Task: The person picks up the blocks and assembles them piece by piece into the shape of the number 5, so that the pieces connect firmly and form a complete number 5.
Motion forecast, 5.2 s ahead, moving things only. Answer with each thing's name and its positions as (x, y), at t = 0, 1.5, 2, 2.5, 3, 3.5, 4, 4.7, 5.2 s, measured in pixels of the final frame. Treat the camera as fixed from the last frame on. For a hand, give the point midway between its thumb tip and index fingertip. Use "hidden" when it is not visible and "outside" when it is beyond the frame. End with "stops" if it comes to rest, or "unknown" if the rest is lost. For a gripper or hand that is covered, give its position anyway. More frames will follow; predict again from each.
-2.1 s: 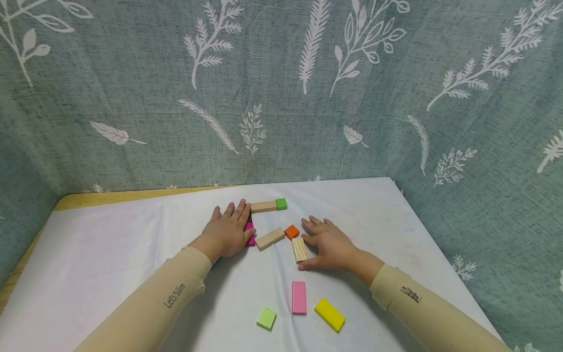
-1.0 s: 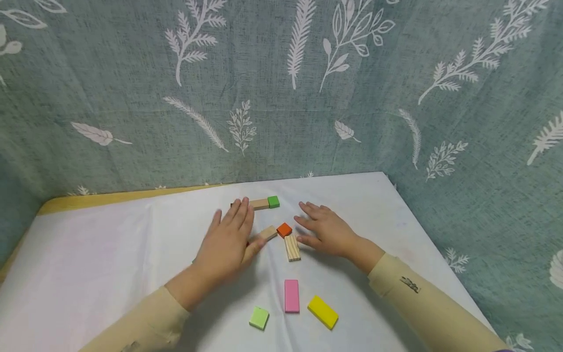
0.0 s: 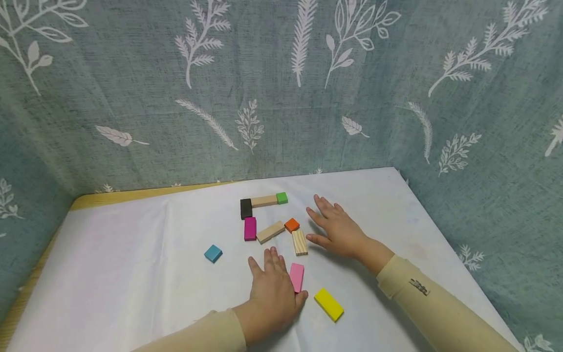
light pink rectangular block: (296, 277) (302, 274) (301, 266) stops
yellow rectangular block: (329, 304) (329, 304) (329, 304) (329, 304) (329, 304) (329, 304) (329, 305) (327, 309) (328, 321)
left hand: (288, 277) (291, 271) (290, 264) (291, 266) (294, 267) (297, 261) (315, 297) (318, 304) (323, 312)

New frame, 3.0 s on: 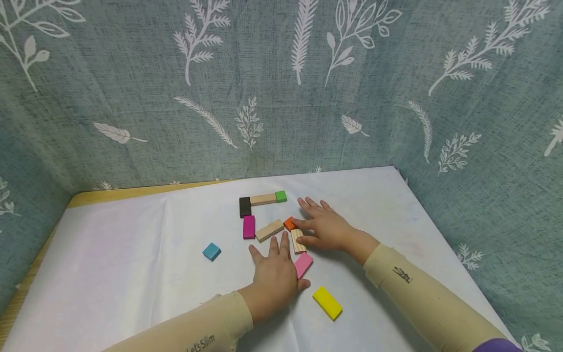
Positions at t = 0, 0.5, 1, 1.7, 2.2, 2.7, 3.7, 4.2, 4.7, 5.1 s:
yellow rectangular block: (327, 302) (327, 302) (328, 303) (326, 308) (327, 319) (277, 292) (285, 283) stops
left hand: (293, 266) (296, 260) (314, 296) (317, 302) (322, 311) (273, 285) (280, 275) (277, 279) (265, 298) (261, 297)

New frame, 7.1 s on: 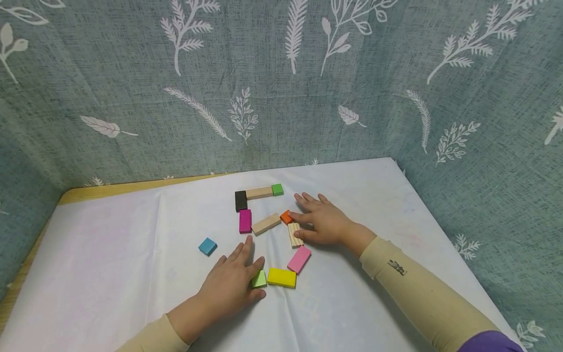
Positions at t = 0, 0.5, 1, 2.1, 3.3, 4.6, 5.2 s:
blue square block: (208, 246) (208, 246) (208, 246) (210, 246) (256, 276) (240, 266) (242, 266)
left hand: (259, 276) (255, 277) (257, 274) (206, 239) (253, 279) (233, 270) (229, 267)

